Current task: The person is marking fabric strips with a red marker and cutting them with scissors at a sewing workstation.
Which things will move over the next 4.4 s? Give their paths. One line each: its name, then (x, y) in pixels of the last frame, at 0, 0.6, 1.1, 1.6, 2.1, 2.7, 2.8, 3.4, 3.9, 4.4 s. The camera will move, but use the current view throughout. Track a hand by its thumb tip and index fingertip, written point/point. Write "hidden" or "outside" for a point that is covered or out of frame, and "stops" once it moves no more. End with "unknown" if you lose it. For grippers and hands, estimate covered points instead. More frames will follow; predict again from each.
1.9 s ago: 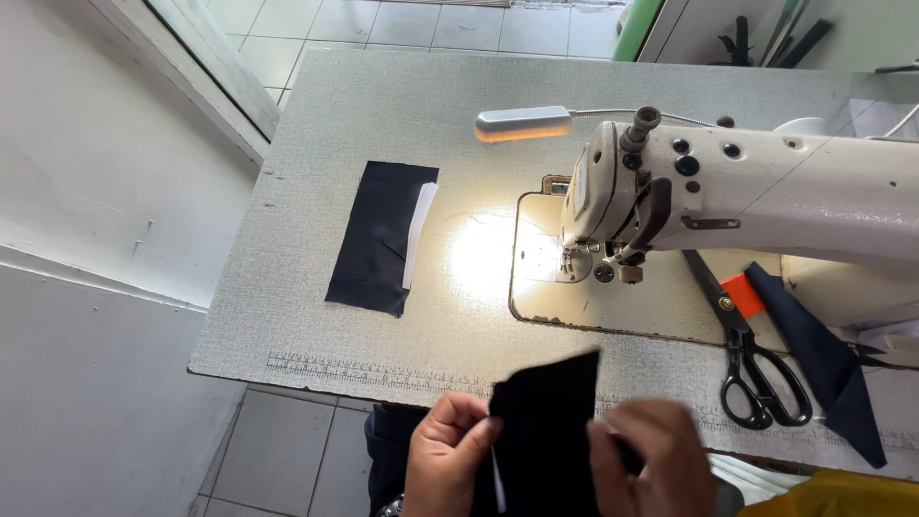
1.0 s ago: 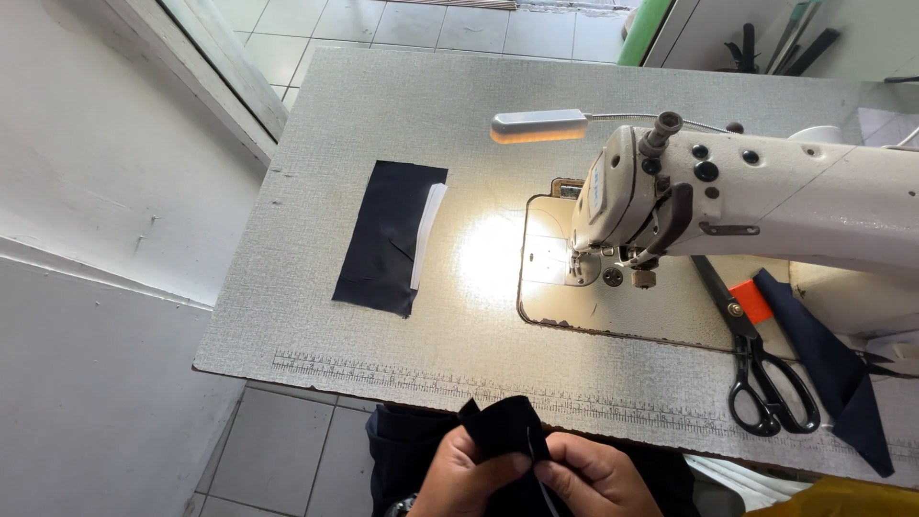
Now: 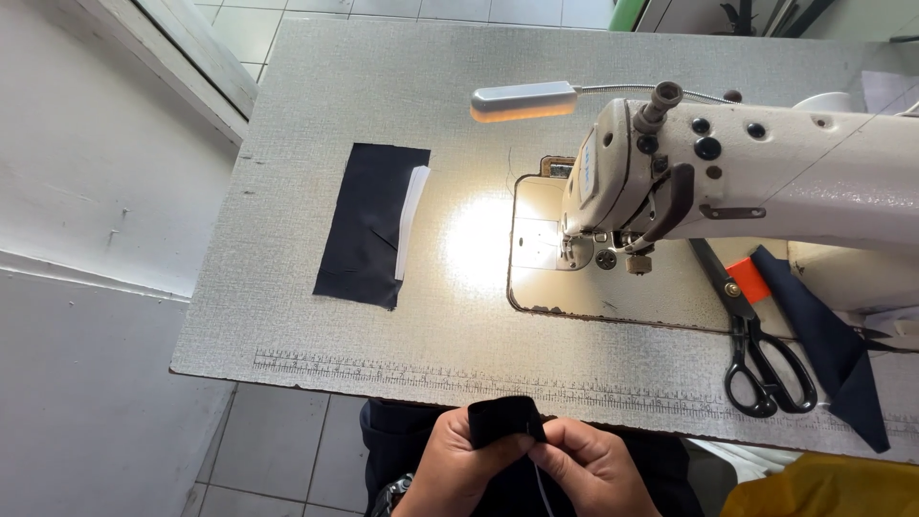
dark navy fabric piece with white strip: (517, 474) (523, 476) (528, 477) (530, 459) (522, 420) (541, 373) (542, 360) (542, 368) (547, 367) (548, 349)
left hand: (532, 440)/(526, 435) (529, 435)/(535, 424) (529, 433)/(522, 436) (540, 440)/(541, 436) (542, 337)/(515, 357) (570, 297)/(543, 294) (560, 281)/(544, 258) (567, 319)/(567, 297) (560, 325)/(565, 285) (565, 304)/(569, 262)
right hand: (533, 449)/(529, 456) (543, 434)/(541, 446) (546, 438)/(542, 445) (549, 444)/(552, 431) (528, 490)/(533, 496) (570, 334)/(577, 314) (570, 332)/(576, 312) (568, 331)/(572, 309) (570, 326)/(571, 303) (570, 308)/(567, 285)

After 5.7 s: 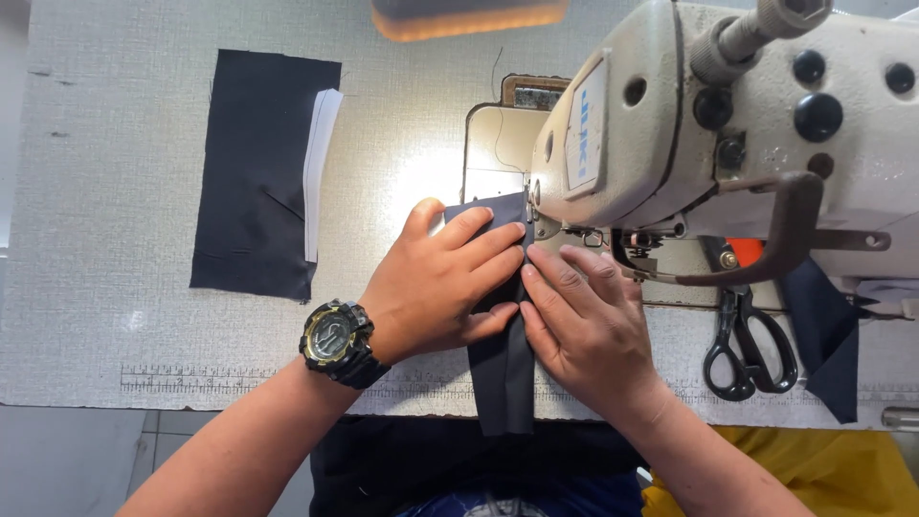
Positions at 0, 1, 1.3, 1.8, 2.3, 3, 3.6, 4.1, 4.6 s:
dark navy fabric piece with white strip: (503, 319) (501, 295) stops
gooseneck LED sewing lamp: (468, 10) outside (550, 2) (625, 11) (613, 40) (611, 20) (585, 2) (575, 9) (549, 14)
left hand: (519, 300)/(519, 253) (438, 35)/outside (532, 54)/outside (649, 102)/outside (585, 201)/outside (643, 116)/outside (533, 77)/outside (524, 147)/outside (488, 72)/outside

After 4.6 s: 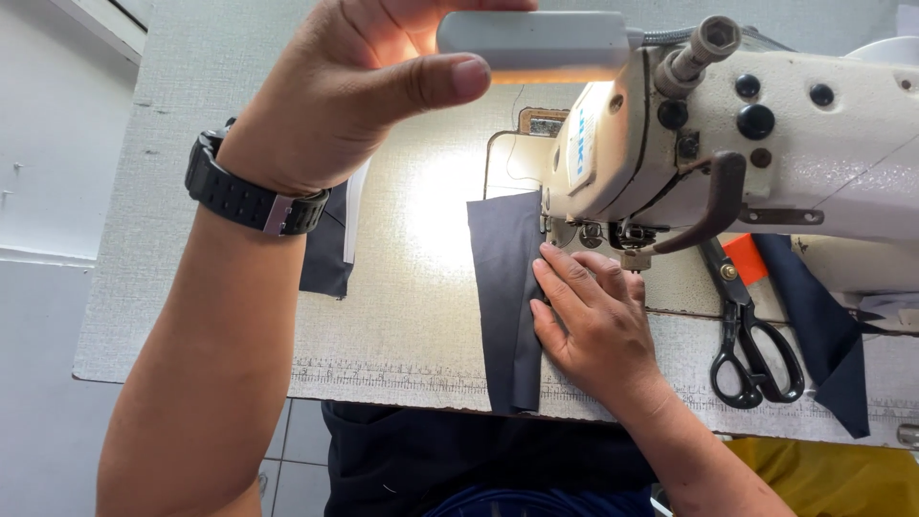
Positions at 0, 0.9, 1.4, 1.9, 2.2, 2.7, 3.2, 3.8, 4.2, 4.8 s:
dark navy fabric piece with white strip: (510, 299) (505, 292) (508, 295) (506, 293) (506, 293) (520, 304) (523, 291) (516, 299) (532, 296) (526, 301)
gooseneck LED sewing lamp: (531, 46) (551, 29) stops
left hand: (483, 76)/(525, 12) (519, 371)/(516, 359) (517, 386)/(517, 374) (520, 375)/(519, 369) (524, 375)/(511, 377) (518, 313)/(523, 254) (525, 289)/(542, 249) (518, 300)/(540, 262) (522, 374)/(541, 278) (500, 299)/(539, 285)
right hand: (536, 302)/(537, 267) (547, 313)/(536, 276) (551, 306)/(537, 275) (548, 298)/(537, 285) (545, 307)/(530, 292) (553, 310)/(543, 293) (573, 294)/(543, 280) (563, 304)/(538, 288) (563, 300)/(542, 293) (555, 302)/(545, 294)

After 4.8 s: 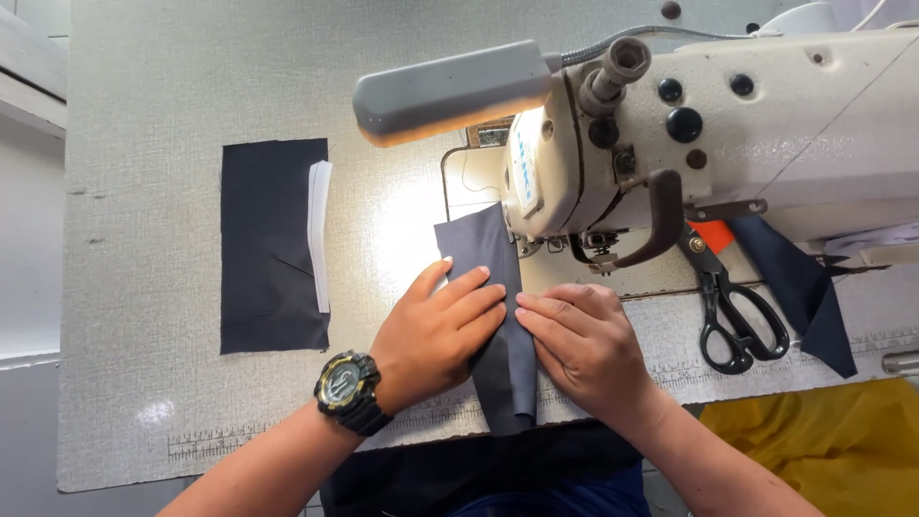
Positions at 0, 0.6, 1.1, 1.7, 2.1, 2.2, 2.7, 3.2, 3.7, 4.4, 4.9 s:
dark navy fabric piece with white strip: (504, 319) (499, 313) (494, 300) (490, 302) (492, 305) (492, 306) (492, 304) (488, 299) (492, 290) (473, 247) (475, 237)
left hand: (476, 327)/(510, 306) (470, 343)/(506, 300) (490, 312)/(505, 293) (482, 323)/(495, 320) (486, 325)/(495, 330) (491, 323)/(502, 324) (490, 327)/(488, 332) (495, 350)/(489, 349) (486, 380)/(507, 328) (484, 313)/(487, 287) (481, 320)/(499, 274)
right hand: (528, 323)/(517, 316) (529, 333)/(517, 320) (535, 310)/(518, 298) (526, 316)/(516, 304) (533, 322)/(518, 312) (533, 321)/(519, 312) (535, 334)/(521, 320) (547, 366)/(526, 347) (545, 359)/(522, 345) (526, 313)/(513, 298) (526, 287)/(512, 277)

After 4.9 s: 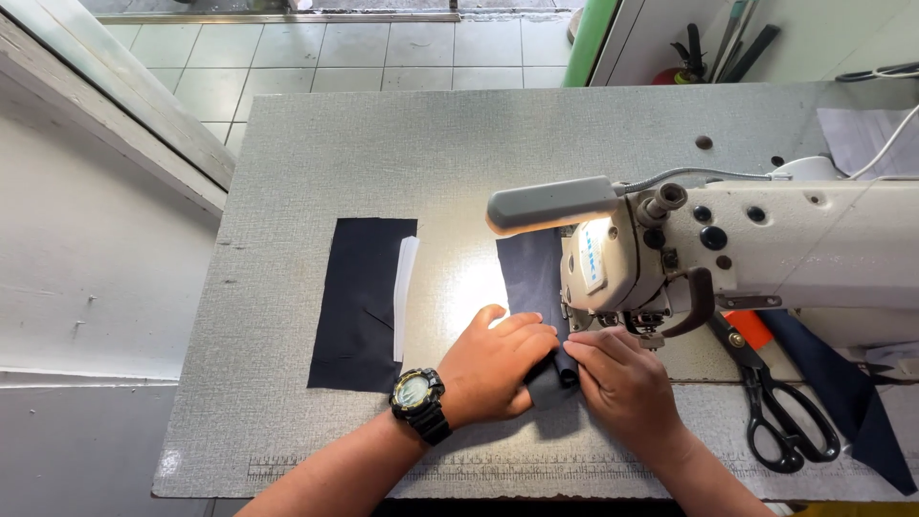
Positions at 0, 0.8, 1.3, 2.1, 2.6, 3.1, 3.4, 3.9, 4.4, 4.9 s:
dark navy fabric piece with white strip: (540, 307) (543, 302) (545, 293) (540, 264) (532, 237) (528, 233) (521, 229) stops
dark navy fabric piece with white strip: (363, 303) (363, 303) (363, 303) (363, 303) (363, 303) (363, 303) (370, 301) (444, 437) (521, 470) (531, 500)
left hand: (535, 383)/(555, 343) (546, 351)/(550, 351) (533, 397)/(545, 362) (536, 377)/(559, 343) (539, 335)/(557, 307) (540, 331)/(545, 292) (417, 296)/(372, 241) (431, 427)/(437, 426) (515, 454)/(518, 461) (511, 479)/(510, 411)
right hand: (577, 357)/(566, 346) (581, 360)/(565, 352) (562, 402)/(564, 386) (558, 365)/(560, 346) (559, 343)/(564, 317) (563, 352)/(565, 320) (565, 353)/(564, 321) (500, 469)/(496, 443) (555, 471)/(554, 458) (548, 494)/(540, 501)

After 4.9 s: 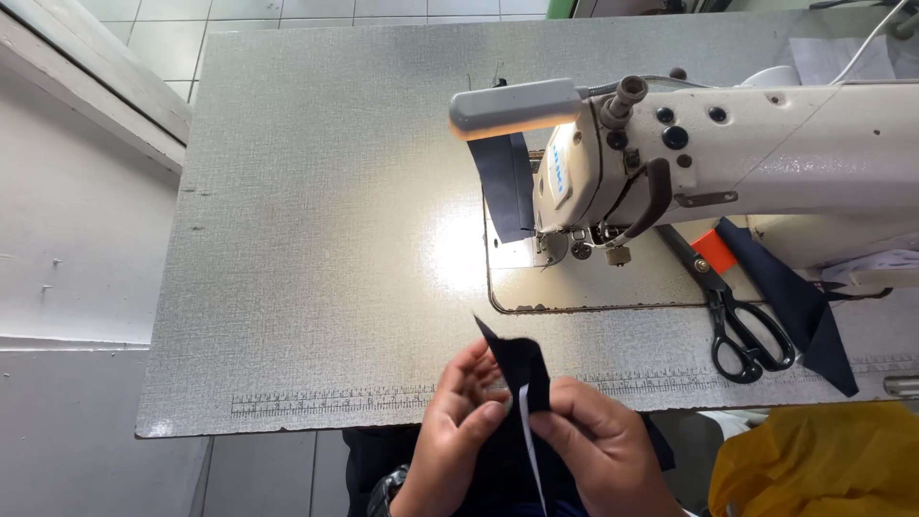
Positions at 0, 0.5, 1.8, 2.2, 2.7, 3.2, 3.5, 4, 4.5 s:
dark navy fabric piece with white strip: (520, 424) (515, 445) (505, 452) (496, 441) (502, 443) (497, 431) (492, 417) (512, 417) (543, 446)
left hand: (500, 407)/(498, 348) (518, 433)/(522, 412) (513, 438)/(515, 434) (508, 405)/(504, 415) (502, 424)/(510, 422) (490, 403)/(490, 395) (485, 387)/(485, 379) (510, 391)/(510, 386) (545, 427)/(546, 420)
right hand: (536, 418)/(528, 426) (536, 429)/(524, 437) (528, 437)/(528, 439) (513, 431)/(517, 420) (520, 426)/(528, 413) (509, 435)/(505, 433) (506, 454)/(509, 456) (540, 454)/(529, 448) (558, 430)/(558, 430)

